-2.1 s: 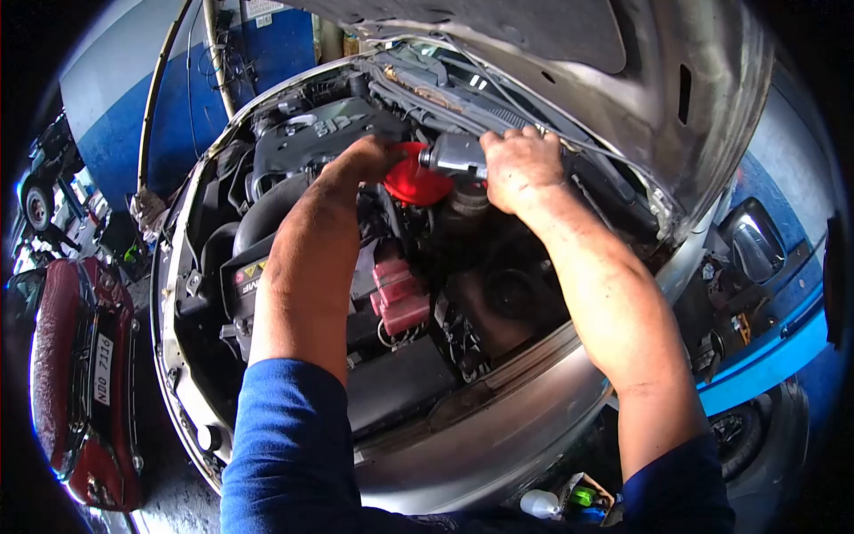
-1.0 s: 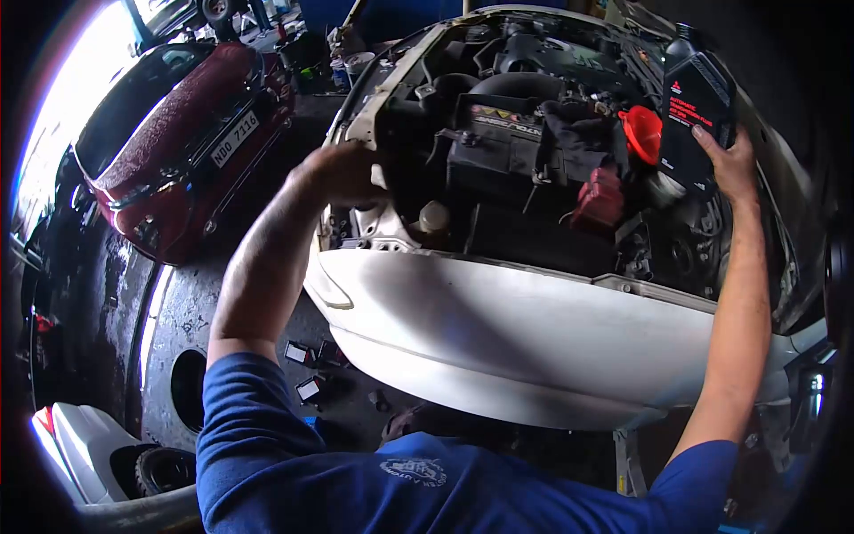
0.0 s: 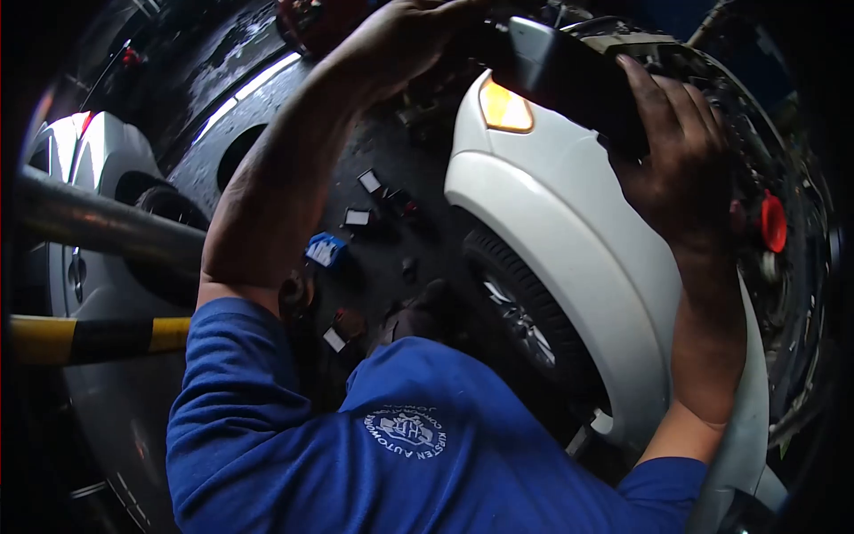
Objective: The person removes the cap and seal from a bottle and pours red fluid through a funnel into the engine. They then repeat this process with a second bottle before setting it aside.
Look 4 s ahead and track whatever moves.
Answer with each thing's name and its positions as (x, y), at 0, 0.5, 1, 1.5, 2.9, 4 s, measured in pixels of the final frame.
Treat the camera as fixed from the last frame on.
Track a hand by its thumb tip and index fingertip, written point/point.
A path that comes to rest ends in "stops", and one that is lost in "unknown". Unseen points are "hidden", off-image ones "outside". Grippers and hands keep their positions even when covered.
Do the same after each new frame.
black transmission fluid bottle: (574, 83) (287, 124) (251, 179) (234, 217) (286, 305) (286, 241)
black transmission fluid bottle: (358, 218) (358, 218) (358, 218) (358, 218) (358, 218) (340, 213)
black bottle cap: (442, 42) (272, 134) (252, 206) (223, 247) hidden hidden
left hand: (489, 1)/(500, 45) (269, 142)/(280, 124) (253, 206)/(258, 205) (225, 251)/(226, 239) (284, 306)/(275, 316) (328, 231)/(319, 221)
right hand: (622, 129)/(625, 54) (354, 147)/(341, 116) (303, 180)/(283, 164) (281, 213)/(253, 196) (357, 228)/(367, 216) (360, 214)/(352, 205)

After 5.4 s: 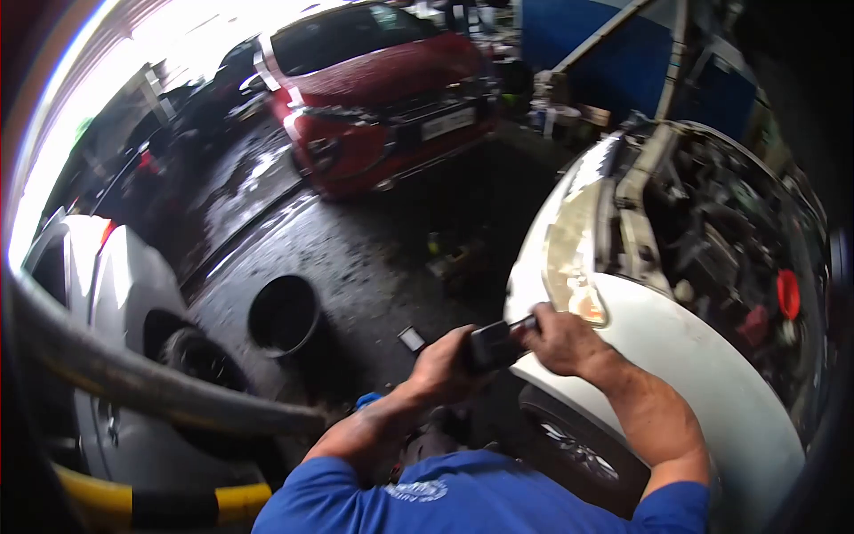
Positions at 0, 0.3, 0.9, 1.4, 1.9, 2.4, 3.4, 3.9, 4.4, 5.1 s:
black transmission fluid bottle: (488, 348) (475, 353) (441, 337) (437, 336) (433, 318) (428, 276) (525, 276) (533, 268) (511, 274) (454, 245)
black bottle cap: (528, 324) (509, 342) (473, 317) (482, 327) (469, 314) (446, 268) (564, 242) (649, 242) (647, 251) (647, 251)
foil bottle seal: hidden hidden hidden hidden hidden hidden hidden (560, 252) (531, 237) (484, 215)
left hand: (497, 374)/(478, 328) (462, 383)/(489, 325) (437, 368)/(455, 309) (425, 377)/(443, 324) (426, 347)/(431, 302) (413, 301)/(450, 263) (504, 284)/(543, 255) (520, 289)/(527, 247) (504, 306)/(508, 258) (469, 282)/(452, 245)
right hand: (527, 334)/(540, 322) (503, 343)/(526, 330) (460, 324)/(486, 307) (472, 344)/(475, 305) (461, 336)/(464, 301) (443, 276)/(466, 264) (566, 251)/(576, 240) (636, 250)/(658, 239) (527, 248)/(542, 248) (466, 238)/(510, 211)

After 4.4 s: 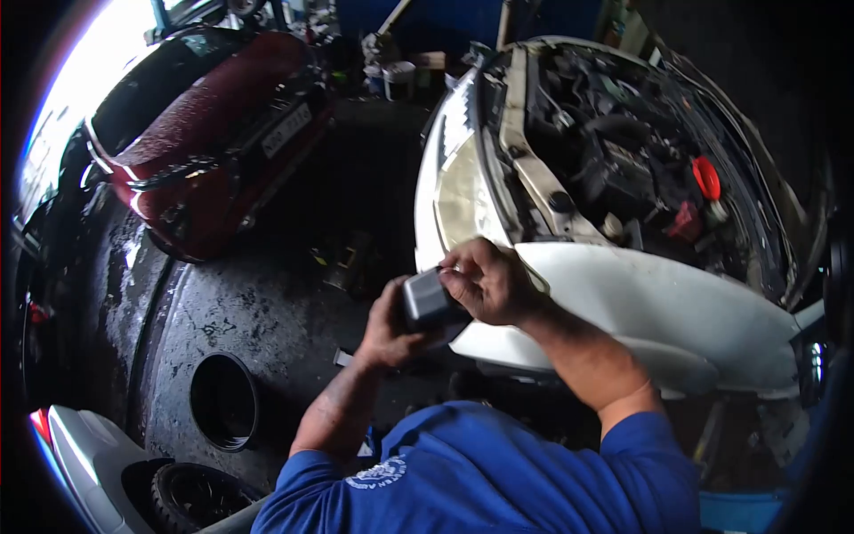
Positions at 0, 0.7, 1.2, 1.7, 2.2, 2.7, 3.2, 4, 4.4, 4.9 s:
black transmission fluid bottle: (432, 303) (366, 312) (377, 329) (412, 335) (453, 370) (541, 391) (580, 401) (559, 405) (537, 399) (579, 398)
foil bottle seal: (438, 254) (376, 258) (382, 272) (359, 305) (445, 340) (537, 373) (538, 376) (540, 380) (524, 386) hidden
left hand: (439, 335)/(419, 281) (392, 333)/(352, 298) (367, 370)/(365, 273) (362, 315)/(354, 297) (428, 357)/(420, 346) (519, 377)/(524, 347) (571, 414)/(576, 411) (403, 329)/(407, 323) (523, 393)/(512, 372) (588, 385)/(578, 377)
right hand: (444, 279)/(461, 270) (372, 308)/(408, 247) (390, 400)/(362, 286) (396, 363)/(420, 309) (439, 398)/(462, 342) (530, 414)/(566, 366) (558, 426)/(596, 378) (542, 433)/(578, 386) (523, 426)/(555, 381) (563, 423)/(594, 381)

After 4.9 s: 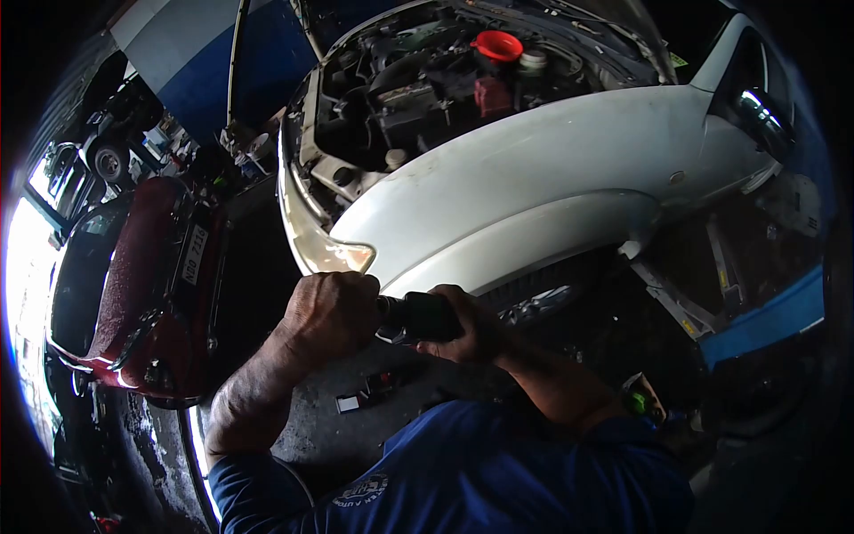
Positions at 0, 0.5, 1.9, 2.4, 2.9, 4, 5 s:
black transmission fluid bottle: (424, 319) (517, 264) (582, 15) (556, 14) (557, 20) (562, 27) (560, 30)
red plastic funnel: (498, 47) (498, 47) (498, 41) (500, 43) (499, 24) (507, 31) (503, 37)
left hand: (376, 304)/(361, 303) (409, 218)/(417, 225) (481, 46)/(474, 34) (479, 33)/(471, 28) (357, 40)/(361, 44) (517, 63)/(483, 25) (500, 60)/(486, 30)
right hand: (425, 350)/(430, 295) (509, 299)/(536, 240) (577, 34)/(596, 13) (556, 31)/(574, 11) (559, 34)/(569, 19) (560, 39)/(578, 24) (560, 41)/(578, 26)

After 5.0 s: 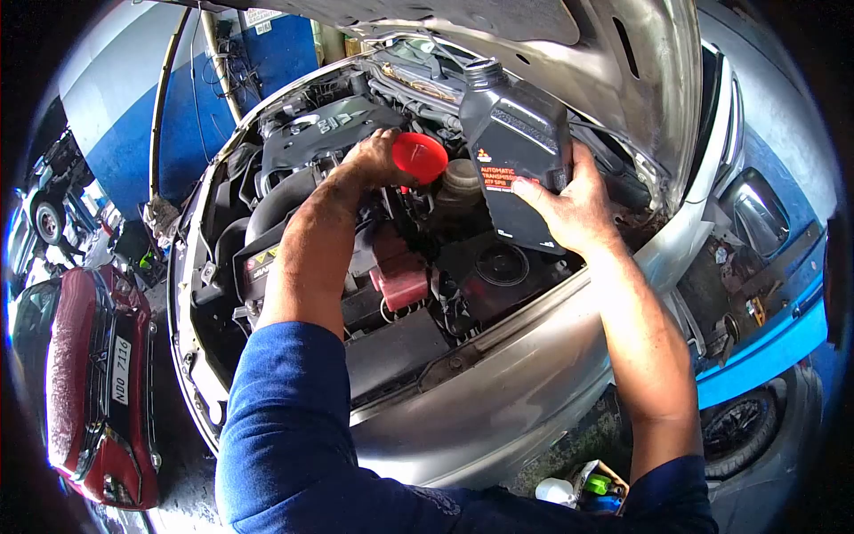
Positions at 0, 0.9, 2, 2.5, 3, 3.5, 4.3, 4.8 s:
black transmission fluid bottle: (516, 158) (497, 144) (509, 129) (517, 125) (521, 122) (520, 119) (505, 110) (508, 107)
right hand: (515, 186)/(549, 144) (493, 163)/(525, 122) (512, 140)/(533, 99) (515, 132)/(536, 87) (517, 132)/(540, 80) (515, 130)/(538, 77) (498, 123)/(519, 72) (502, 114)/(522, 65)

